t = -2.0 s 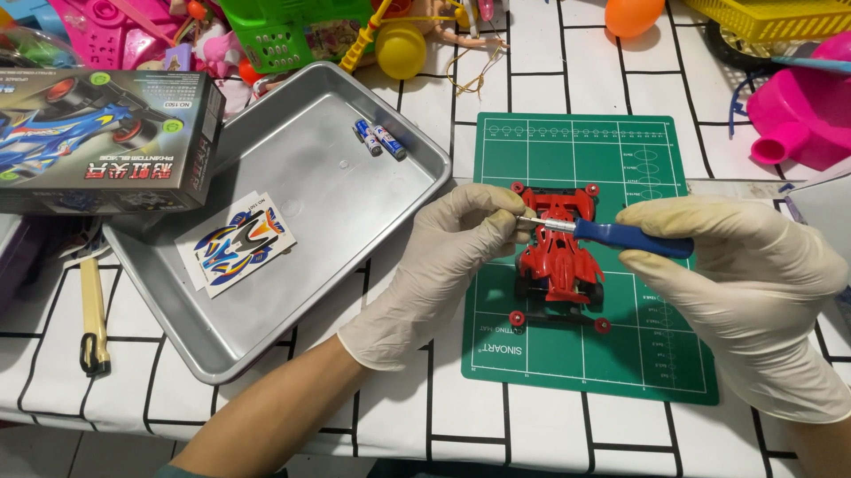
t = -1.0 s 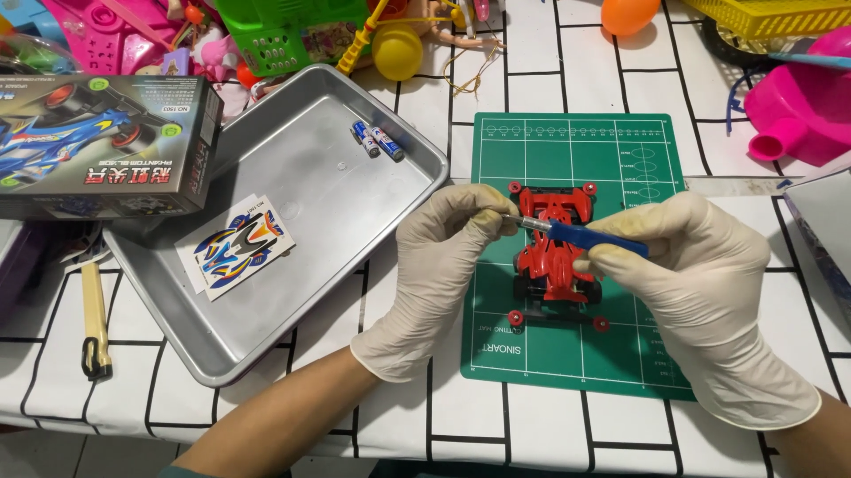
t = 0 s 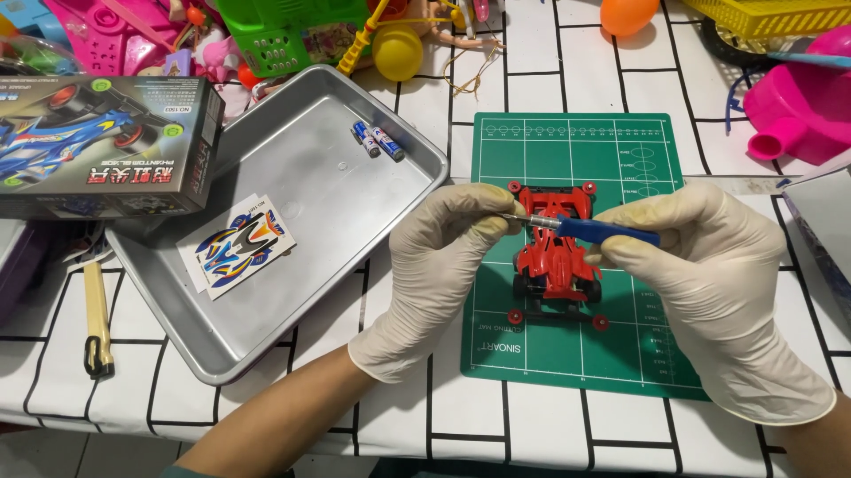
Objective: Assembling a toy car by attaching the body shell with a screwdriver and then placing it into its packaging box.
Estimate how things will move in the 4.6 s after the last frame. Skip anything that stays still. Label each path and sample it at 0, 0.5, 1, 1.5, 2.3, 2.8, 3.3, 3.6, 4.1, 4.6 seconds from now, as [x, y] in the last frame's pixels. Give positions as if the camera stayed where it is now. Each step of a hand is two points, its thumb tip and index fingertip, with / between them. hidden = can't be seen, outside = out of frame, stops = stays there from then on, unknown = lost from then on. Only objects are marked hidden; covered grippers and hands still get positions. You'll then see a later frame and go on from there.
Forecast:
blue-handled screwdriver: [588, 230] [589, 229] [639, 178] [555, 112] [508, 138] [505, 140] [509, 142] [508, 147] [509, 157] [500, 169]
left hand: [507, 219]/[507, 204] [515, 221]/[504, 194] [507, 230]/[512, 211] [531, 264]/[489, 221] [529, 262]/[492, 205] [510, 233]/[483, 165] [504, 223]/[489, 157] [502, 226]/[496, 163] [500, 229]/[499, 168] [506, 233]/[506, 177]
right hand: [606, 244]/[626, 224] [606, 244]/[626, 222] [655, 179]/[684, 150] [561, 104]/[572, 55] [505, 137]/[491, 94] [501, 141]/[489, 100] [499, 156]/[499, 111] [509, 153]/[493, 111] [525, 145]/[493, 124] [510, 162]/[479, 140]

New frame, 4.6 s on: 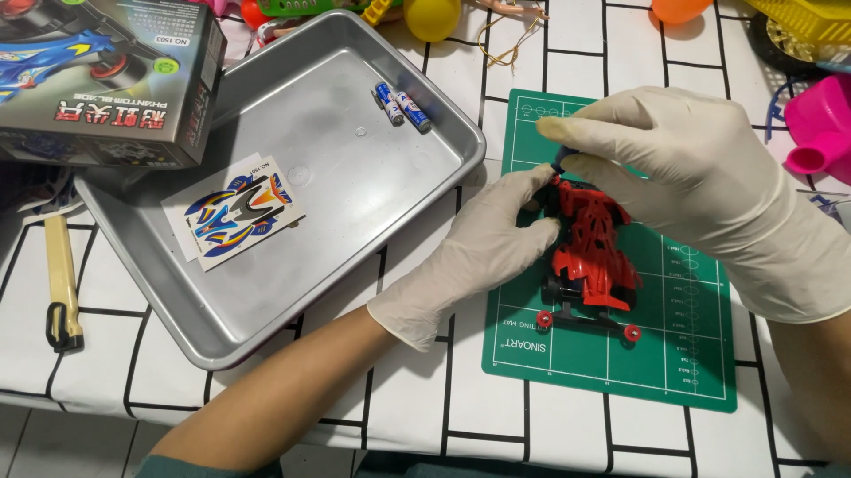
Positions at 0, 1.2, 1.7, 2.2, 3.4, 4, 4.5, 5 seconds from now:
blue-handled screwdriver: [564, 158] [560, 168] [560, 165] [560, 171] [563, 173] [570, 166] [607, 156] [694, 99]
left hand: [550, 227]/[548, 165] [549, 231]/[559, 214] [548, 229]/[544, 206] [548, 233]/[562, 213] [546, 232]/[571, 199] [552, 232]/[558, 211] [552, 231]/[560, 168] [558, 224]/[549, 160]
right hand: [572, 150]/[548, 122] [558, 162]/[540, 137] [567, 150]/[539, 135] [565, 160]/[540, 138] [552, 178]/[539, 146] [566, 170]/[550, 134] [602, 174]/[595, 131] [690, 109]/[705, 84]

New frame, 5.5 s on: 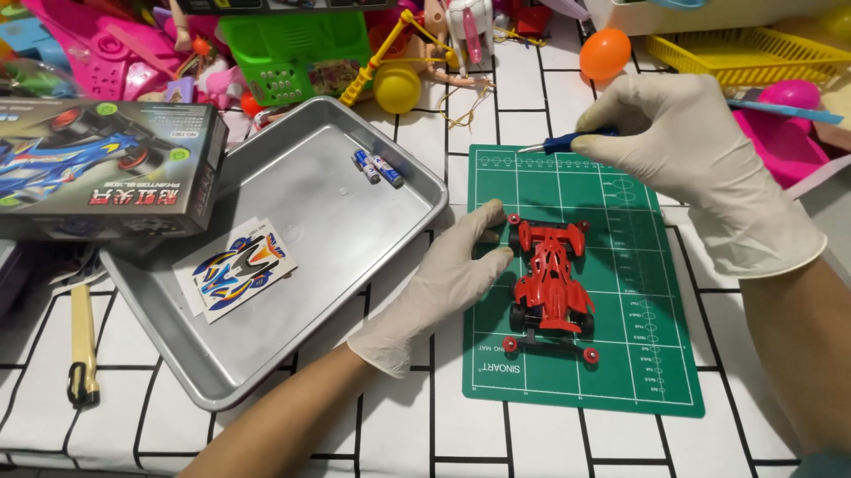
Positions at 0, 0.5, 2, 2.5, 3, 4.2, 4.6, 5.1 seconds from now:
blue-handled screwdriver: [565, 142] [418, 194] [391, 216] stops
red toy car: [549, 284] [549, 284] [568, 290] [570, 274] [568, 256] [573, 231] [565, 252] [549, 242]
gray cardboard box base: hidden [788, 247] outside outside [767, 272] [605, 317] [605, 317] [591, 306]
left hand: [505, 253]/[498, 200] [501, 259]/[502, 217] [595, 305]/[530, 295] [574, 307]/[534, 275] [563, 292]/[531, 256] [573, 251]/[534, 232] [531, 253]/[534, 229] [542, 308]/[551, 260]
right hand: [574, 146]/[578, 129] [432, 190]/[414, 177] outside outside outside [588, 251]/[576, 183] [566, 279]/[585, 200] [554, 268]/[574, 189]

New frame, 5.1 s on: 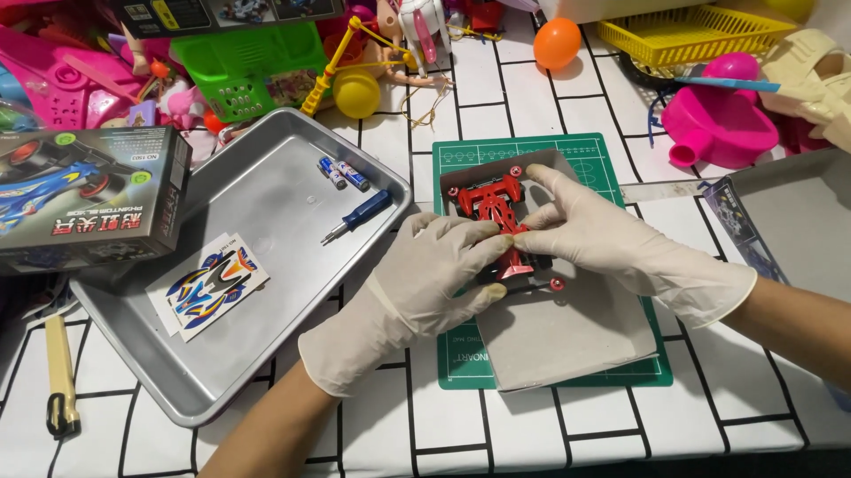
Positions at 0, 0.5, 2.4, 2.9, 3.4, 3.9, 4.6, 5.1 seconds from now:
colorful sticker sheet: [214, 285] [214, 285] [226, 261] [474, 278] [539, 277] [575, 291] [537, 312] [545, 303]
left hand: [503, 291]/[508, 244] [505, 286]/[510, 242] [222, 300]/[221, 221] [463, 316]/[482, 205] [501, 295]/[529, 220] [501, 275]/[513, 218] [506, 287]/[505, 234] [503, 286]/[501, 240]

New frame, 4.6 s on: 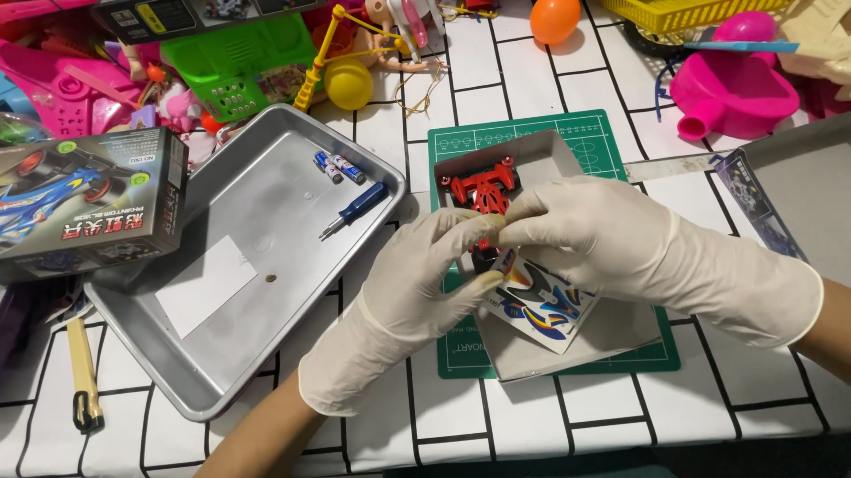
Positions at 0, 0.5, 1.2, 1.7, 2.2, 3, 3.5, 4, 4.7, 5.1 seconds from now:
printed Storm Cruiser box lid: [791, 199] [791, 199] [848, 222] [791, 215] [618, 196] [535, 242] [529, 245] [527, 252] stops
left hand: [502, 273]/[499, 220] [500, 272]/[495, 226] [496, 256]/[499, 218] [486, 238]/[485, 199] [456, 247]/[443, 125] [470, 244]/[423, 163] [467, 234]/[431, 170] [467, 228]/[451, 187] [461, 223]/[437, 180] [468, 228]/[450, 187]
right hand: [520, 250]/[499, 241] [714, 235]/[699, 192] [803, 298]/[823, 257] unknown

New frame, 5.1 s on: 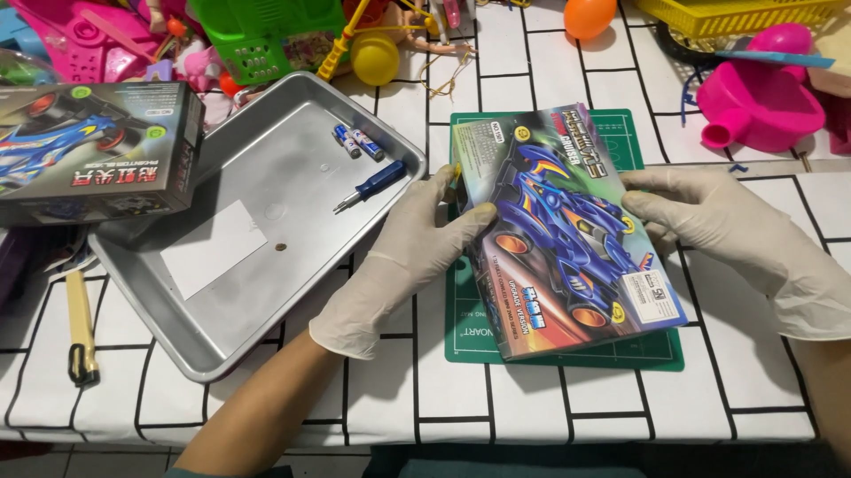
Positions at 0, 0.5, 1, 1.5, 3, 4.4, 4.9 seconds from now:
left hand: [494, 207]/[475, 168] [496, 209]/[490, 174] [520, 275]/[494, 173] [531, 286]/[496, 163] [554, 323]/[555, 338] [554, 318]/[555, 320] [559, 337]/[560, 329]
right hand: [629, 199]/[605, 185] [623, 201]/[602, 189] [618, 218]/[600, 181] [621, 215]/[603, 179] [622, 214]/[603, 185] [627, 204]/[605, 182] [627, 203]/[607, 179]

